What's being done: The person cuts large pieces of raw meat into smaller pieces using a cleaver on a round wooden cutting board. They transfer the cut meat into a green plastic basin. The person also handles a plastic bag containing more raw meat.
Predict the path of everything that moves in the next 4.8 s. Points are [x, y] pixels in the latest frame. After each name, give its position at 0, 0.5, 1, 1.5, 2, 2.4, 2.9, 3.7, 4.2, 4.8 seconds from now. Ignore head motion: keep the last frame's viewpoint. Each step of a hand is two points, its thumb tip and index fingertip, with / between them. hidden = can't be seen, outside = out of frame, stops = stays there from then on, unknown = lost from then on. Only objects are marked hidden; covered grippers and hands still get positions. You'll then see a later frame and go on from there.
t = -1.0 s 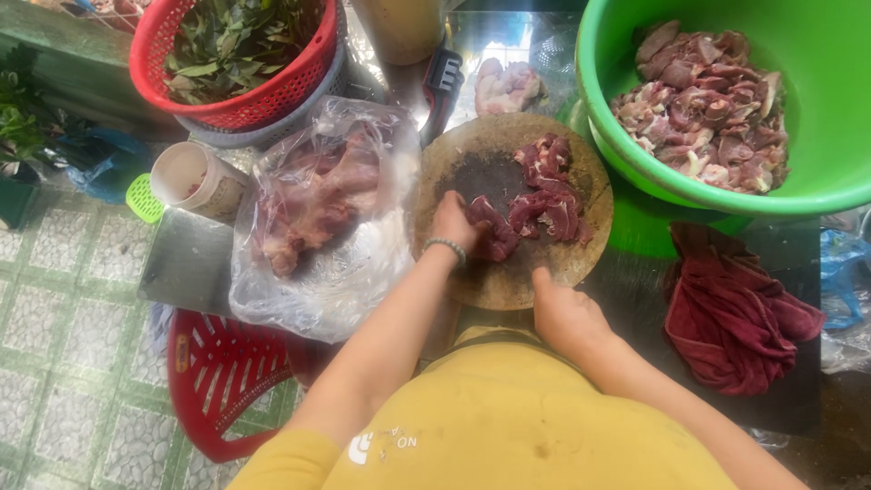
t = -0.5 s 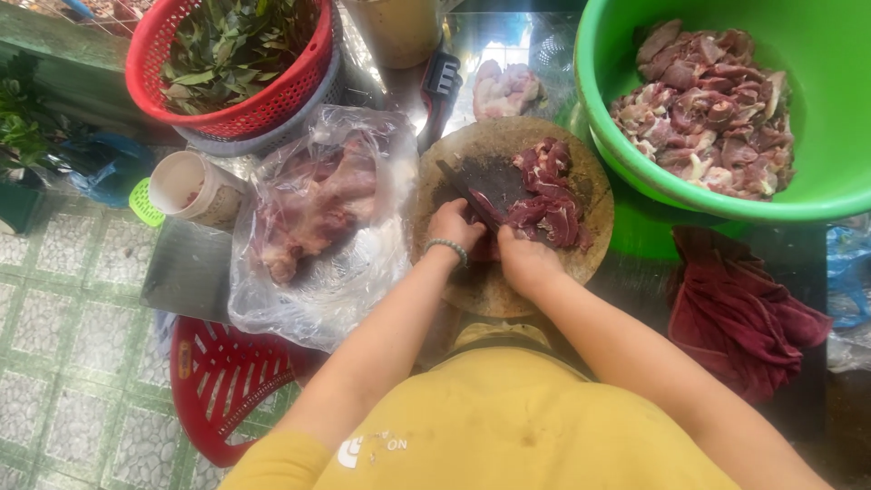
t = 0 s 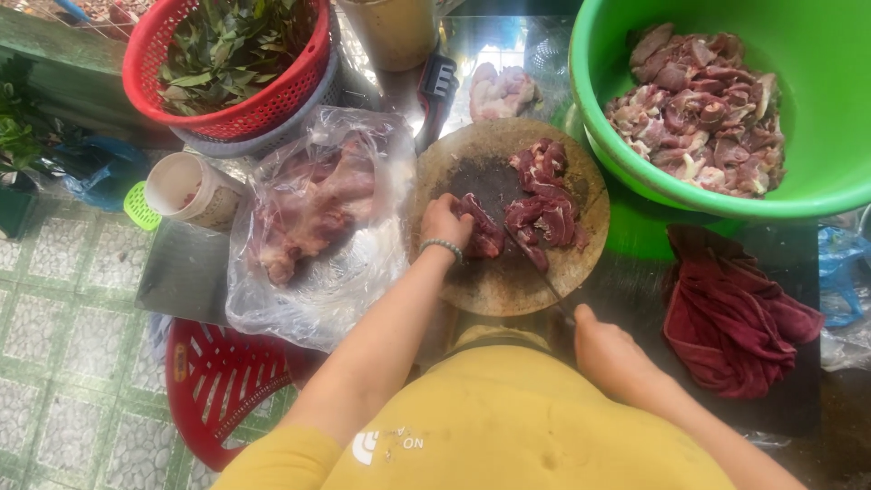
dark steel cleaver: [532, 263] [501, 242] [465, 202] [517, 244] [449, 189] [510, 255] [487, 242] [517, 264] [492, 230] [500, 234]
left hand: [468, 217]/[456, 205] [466, 221]/[458, 209] [467, 219]/[452, 202] [464, 223]/[454, 213] [468, 234]/[457, 223] [463, 227]/[460, 216] [457, 243]/[452, 229] [455, 238]/[457, 223] [456, 238]/[457, 217] [458, 240]/[450, 211]
right hand: [584, 336]/[584, 327] [538, 300]/[531, 283] [508, 258]/[502, 242] [549, 294]/[550, 287] [487, 239]/[484, 230] [562, 323]/[562, 314] [533, 306]/[527, 291] [561, 320]/[560, 313] [534, 290]/[532, 270] [525, 282]/[524, 271]

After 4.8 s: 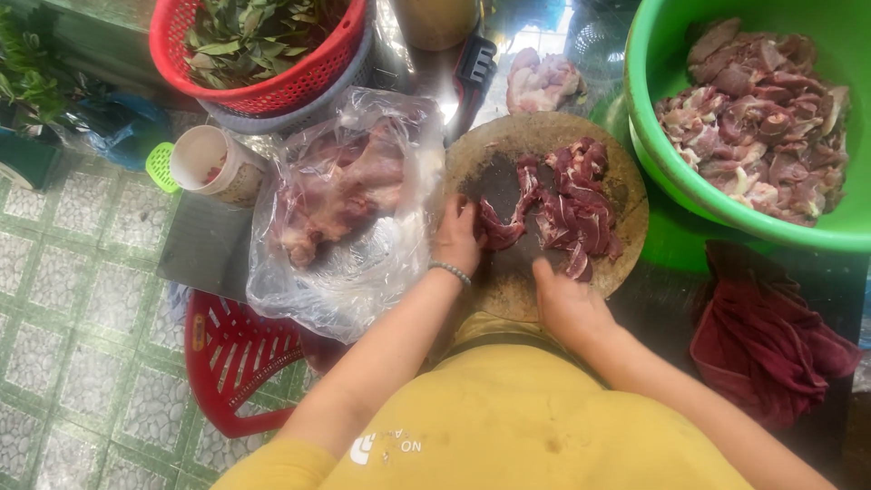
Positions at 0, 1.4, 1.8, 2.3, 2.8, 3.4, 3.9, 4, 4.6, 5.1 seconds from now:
dark steel cleaver: [525, 233] [515, 250] [463, 188] [546, 248] [458, 192] [516, 241] [446, 194] [450, 200] [520, 206] [495, 238]
dark red chunk of raw meat: [495, 227] [490, 228] [480, 218] [483, 228] [475, 208] [479, 227] [472, 211] [474, 216] [472, 223] [461, 228]
left hand: [480, 234]/[474, 204] [477, 234]/[474, 216] [478, 233]/[473, 210] [475, 230]/[464, 206] [479, 234]/[476, 226] [463, 230]/[464, 209] [469, 234]/[468, 220] [468, 232]/[466, 217] [465, 214]/[455, 213] [452, 214]/[448, 218]
right hand: [548, 285]/[547, 273] [546, 313]/[542, 295] [496, 242]/[497, 226] [573, 312]/[578, 303] [495, 243]/[496, 229] [555, 297]/[558, 298] [493, 244]/[492, 231] [499, 254]/[497, 239] [548, 276]/[550, 269] [533, 281]/[539, 280]

